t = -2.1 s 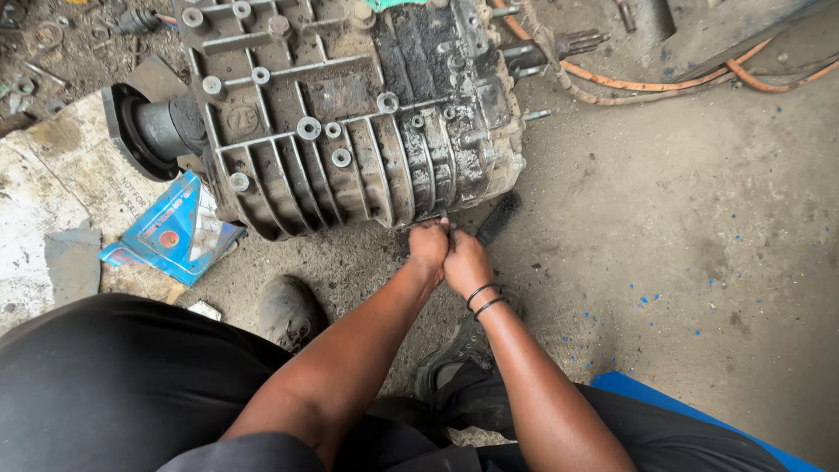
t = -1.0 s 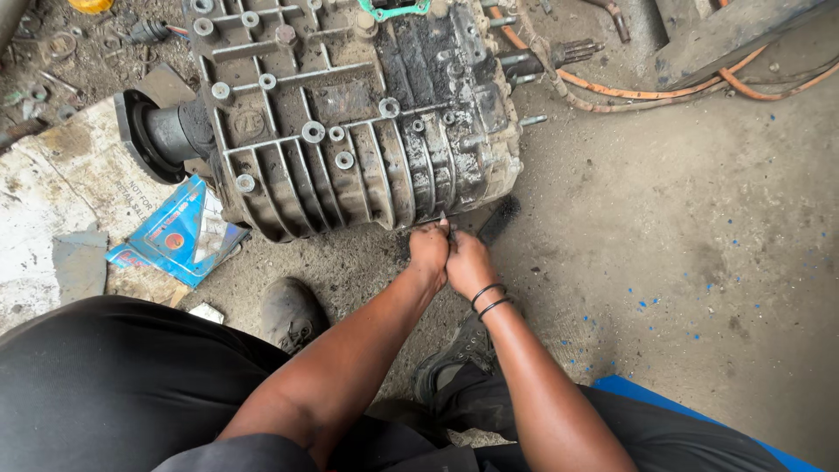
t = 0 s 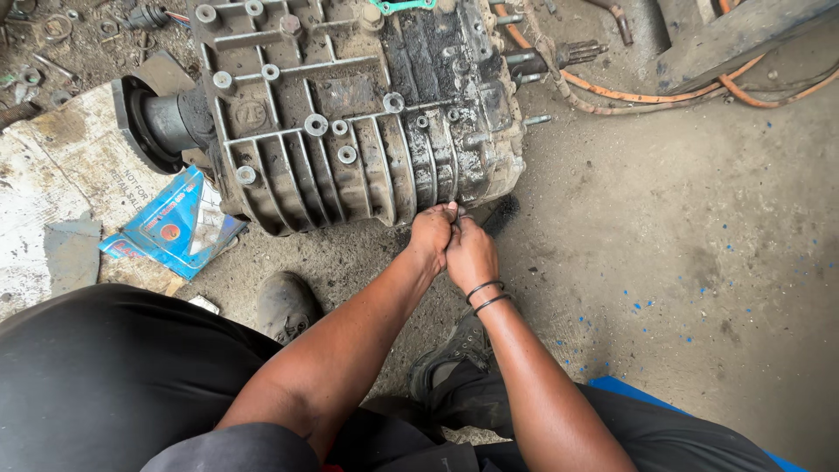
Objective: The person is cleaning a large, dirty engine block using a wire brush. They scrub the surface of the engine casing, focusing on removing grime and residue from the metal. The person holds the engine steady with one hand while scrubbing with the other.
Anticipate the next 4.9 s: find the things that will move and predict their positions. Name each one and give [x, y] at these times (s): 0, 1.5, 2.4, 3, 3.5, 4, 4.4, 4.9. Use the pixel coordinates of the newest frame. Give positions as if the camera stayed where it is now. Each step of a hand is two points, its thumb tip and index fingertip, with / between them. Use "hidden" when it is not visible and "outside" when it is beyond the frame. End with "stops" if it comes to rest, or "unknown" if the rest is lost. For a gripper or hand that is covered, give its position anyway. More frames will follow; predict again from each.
left hand: [455, 203]/[462, 210] [450, 215]/[445, 226] [452, 208]/[457, 224] [453, 204]/[456, 221] [455, 206]/[456, 224] [454, 201]/[458, 214] [451, 203]/[454, 219] [460, 203]/[458, 227]
right hand: [454, 227]/[456, 228] [456, 229]/[451, 241] [459, 221]/[459, 231] [463, 218]/[460, 229] [461, 220]/[460, 231] [460, 211]/[456, 226] [455, 215]/[454, 225] [467, 216]/[467, 228]

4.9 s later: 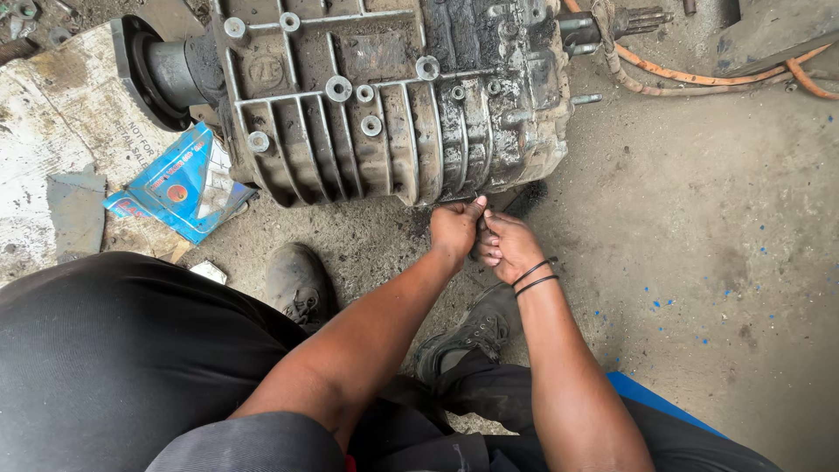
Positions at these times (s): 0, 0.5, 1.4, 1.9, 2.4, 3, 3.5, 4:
left hand: [483, 199]/[479, 224] [482, 195]/[481, 220] [477, 194]/[480, 215] [478, 192]/[478, 214] [478, 194]/[474, 218] [474, 191]/[476, 209] [474, 194]/[476, 213] [475, 193]/[464, 215]
right hand: [489, 212]/[489, 225] [485, 210]/[486, 222] [479, 207]/[470, 221] stops

